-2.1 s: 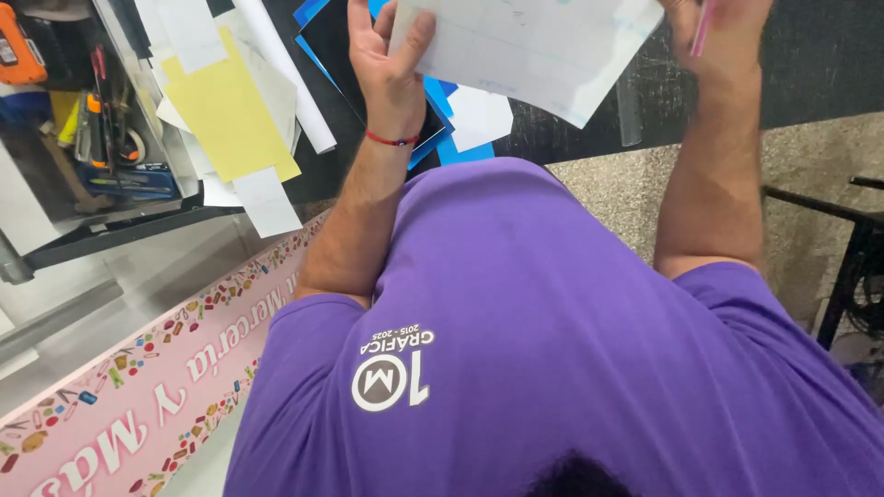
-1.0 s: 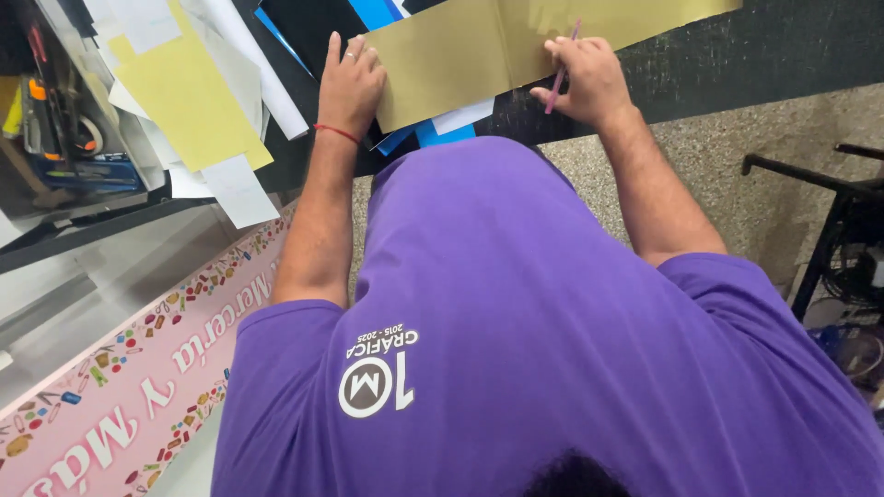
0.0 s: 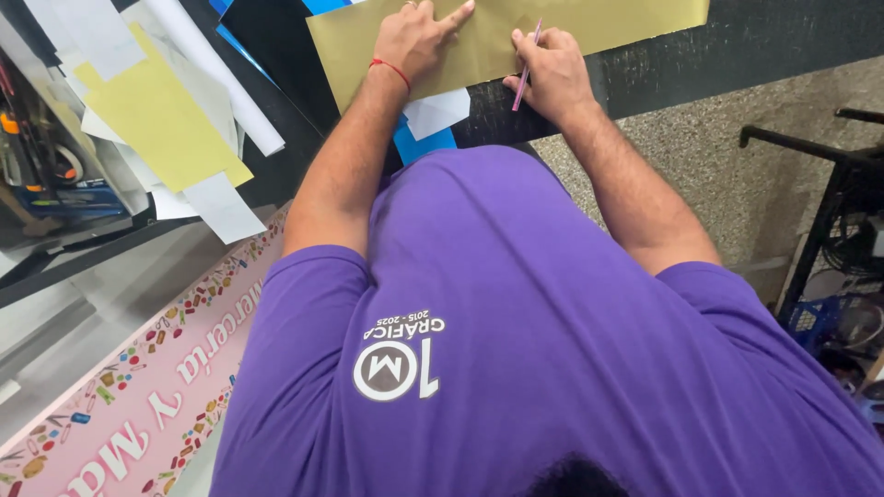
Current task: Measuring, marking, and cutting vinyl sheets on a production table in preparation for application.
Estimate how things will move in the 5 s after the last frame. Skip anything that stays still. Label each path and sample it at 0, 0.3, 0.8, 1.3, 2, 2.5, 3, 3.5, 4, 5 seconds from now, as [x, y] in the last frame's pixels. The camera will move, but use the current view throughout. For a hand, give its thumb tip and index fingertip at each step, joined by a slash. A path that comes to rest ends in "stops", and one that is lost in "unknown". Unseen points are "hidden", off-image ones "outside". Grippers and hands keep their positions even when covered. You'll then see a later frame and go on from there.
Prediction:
gold vinyl sheet with white backing: [495, 34] [495, 34] [495, 34] [495, 34] [495, 34] [503, 6] [562, 87] [529, 146] [538, 141] [592, 51]
pink pen: [526, 66] [525, 61] hidden hidden hidden [717, 15] [711, 41] stops
clear plastic ruler: [597, 88] [597, 88] [597, 88] [597, 88] [597, 88] [597, 88] [601, 77] [605, 67] [609, 57] [598, 56]
left hand: [456, 33]/[472, 7] [441, 3]/[447, 9] [464, 50]/outside [468, 41]/outside [466, 51]/outside unknown

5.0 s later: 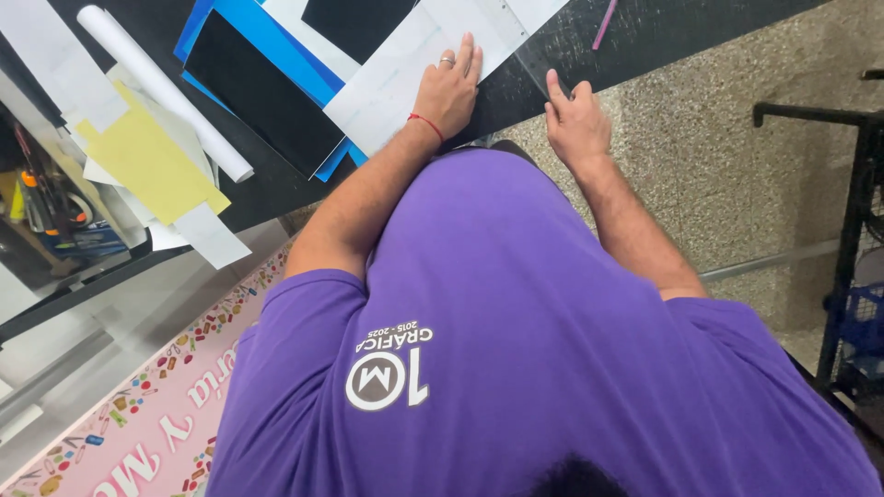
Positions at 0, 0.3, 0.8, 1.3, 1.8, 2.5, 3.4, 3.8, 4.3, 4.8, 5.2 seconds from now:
gold vinyl sheet with white backing: [449, 34] [502, 25] stops
pink pen: [606, 22] [606, 22] [606, 22] [619, 16] outside [643, 18] [671, 42] [641, 2] outside outside outside
clear plastic ruler: [522, 48] [522, 45] [615, 6] outside stops
left hand: [470, 79]/[479, 44] [476, 82]/[481, 45] [464, 75]/[473, 57] [467, 106]/[477, 67] [478, 117]/[475, 73] [469, 86]/[425, 60] [605, 12]/outside [513, 53]/[511, 43] [477, 109]/[469, 79] stops
right hand: [545, 103]/[548, 66] [549, 103]/[553, 66] [670, 20]/outside [621, 16]/[628, 19] [565, 1]/outside [618, 25]/[617, 21] [639, 45]/[639, 37] [601, 6]/[599, 1] outside outside outside

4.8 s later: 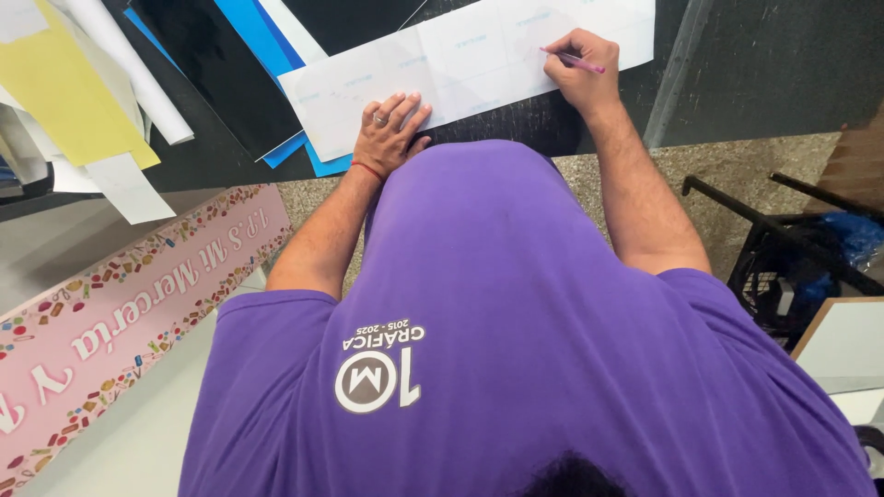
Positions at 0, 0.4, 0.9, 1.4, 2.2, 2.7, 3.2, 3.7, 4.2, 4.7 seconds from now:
gold vinyl sheet with white backing: [470, 62] [470, 62] [470, 62] [471, 65] [234, 116] [102, 145] [76, 168] [76, 168] [88, 166] [66, 155]
pink pen: [573, 61] [580, 61] [587, 59] [635, 40] outside [342, 73] [353, 96] [414, 90] [387, 103] [387, 103]
long black vinyl strip with white backing: [224, 76] [224, 76] [224, 76] [224, 76] [224, 76] [224, 76] [224, 76] [295, 79] [254, 77] [262, 68]
shorter black vinyl piece with white backing: [352, 19] [352, 19] [352, 19] [352, 19] [352, 19] [352, 19] [362, 6] [368, 28] [352, 21] [352, 21]
white vinyl roll: [135, 69] [135, 69] [135, 69] [135, 69] [135, 69] [135, 69] [135, 69] [87, 136] [13, 145] [13, 145]
pile of blue vinyl sheets: [262, 39] [262, 39] [262, 39] [262, 39] [262, 39] [262, 39] [262, 39] [206, 98] [132, 126] [132, 126]
left hand: [430, 136]/[428, 106] [430, 136]/[429, 106] [431, 136]/[430, 106] [369, 108]/[298, 105] unknown
right hand: [550, 57]/[545, 52] [558, 54]/[556, 53] [566, 50]/[568, 53] [610, 21]/[639, 13] outside [319, 77]/[321, 38] [334, 88]/[334, 64] [423, 79]/[382, 47] [288, 145]/[260, 122] [147, 122]/[168, 95]

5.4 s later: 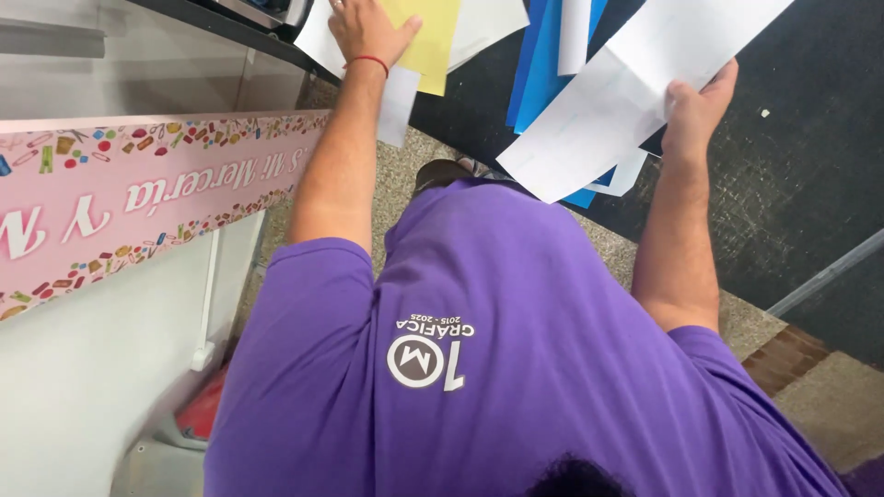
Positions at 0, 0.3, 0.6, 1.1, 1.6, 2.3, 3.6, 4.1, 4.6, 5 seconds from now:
gold vinyl sheet with white backing: [635, 80] [640, 75] [522, 26] outside [426, 11] [435, 38] [747, 226] [823, 276] [868, 306] outside
stack of yellow and white sheets: [425, 30] [430, 45] [436, 31] [420, 22] [488, 44] [488, 50] [709, 219] [799, 270] [867, 309] outside
left hand: [417, 18]/outside [413, 16]/outside outside outside [427, 10]/[412, 3] [421, 39]/[418, 32] [693, 164]/[715, 136] unknown
right hand: [677, 86]/[713, 43] [681, 80]/[730, 32] [560, 27]/outside [488, 23]/outside [501, 31]/[539, 3] [501, 67]/[510, 33] [721, 257]/[765, 222] unknown

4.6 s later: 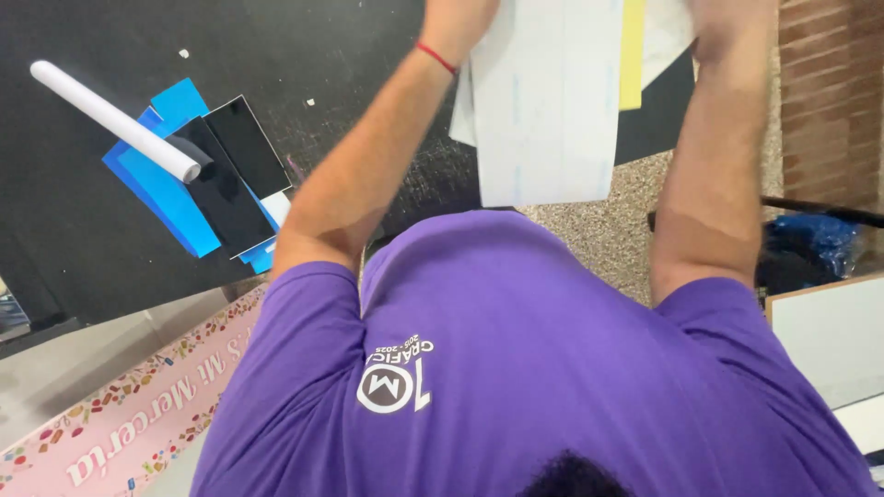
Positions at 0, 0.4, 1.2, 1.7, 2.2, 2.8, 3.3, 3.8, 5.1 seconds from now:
gold vinyl sheet with white backing: [468, 157] [609, 99] [458, 138] stops
pink pen: [310, 186] [310, 186] [310, 186] [310, 186] [373, 179] [548, 187] [497, 139] hidden [500, 88]
clear plastic ruler: [514, 168] [514, 168] [514, 168] [514, 168] [514, 168] [514, 168] [438, 137] [425, 101] [440, 95]
stack of yellow and white sheets: [531, 140] [641, 98] [585, 111] stops
long black vinyl strip with white backing: [221, 186] [221, 186] [221, 186] [242, 191] [231, 191] [358, 147] [371, 156] [382, 149] [373, 142]

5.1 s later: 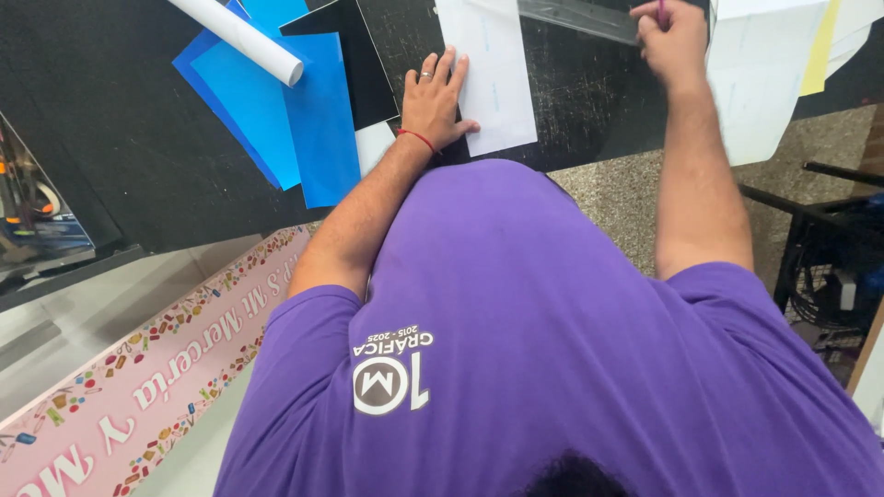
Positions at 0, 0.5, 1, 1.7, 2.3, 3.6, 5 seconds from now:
pink pen: [663, 14] [576, 116] [575, 107] [611, 65] [501, 38] [527, 22] [629, 43]
clear plastic ruler: [573, 17] [518, 67] [517, 64] [608, 35] stops
shorter black vinyl piece with white backing: [356, 62] [356, 62] [356, 62] [356, 62] [356, 62] [356, 62] [465, 90]
left hand: [478, 129]/[467, 57] [506, 115]/[459, 64] [505, 115]/[459, 62] [468, 148]/[468, 67] [468, 150]/[470, 68] [471, 151]/[472, 69] [443, 71]/[445, 60]
right hand: [641, 24]/[631, 15] [561, 121]/[562, 118] [559, 115]/[561, 113] [589, 46]/[566, 60] [479, 38]/[472, 34] [503, 12]/[498, 13] [592, 52]/[629, 37]

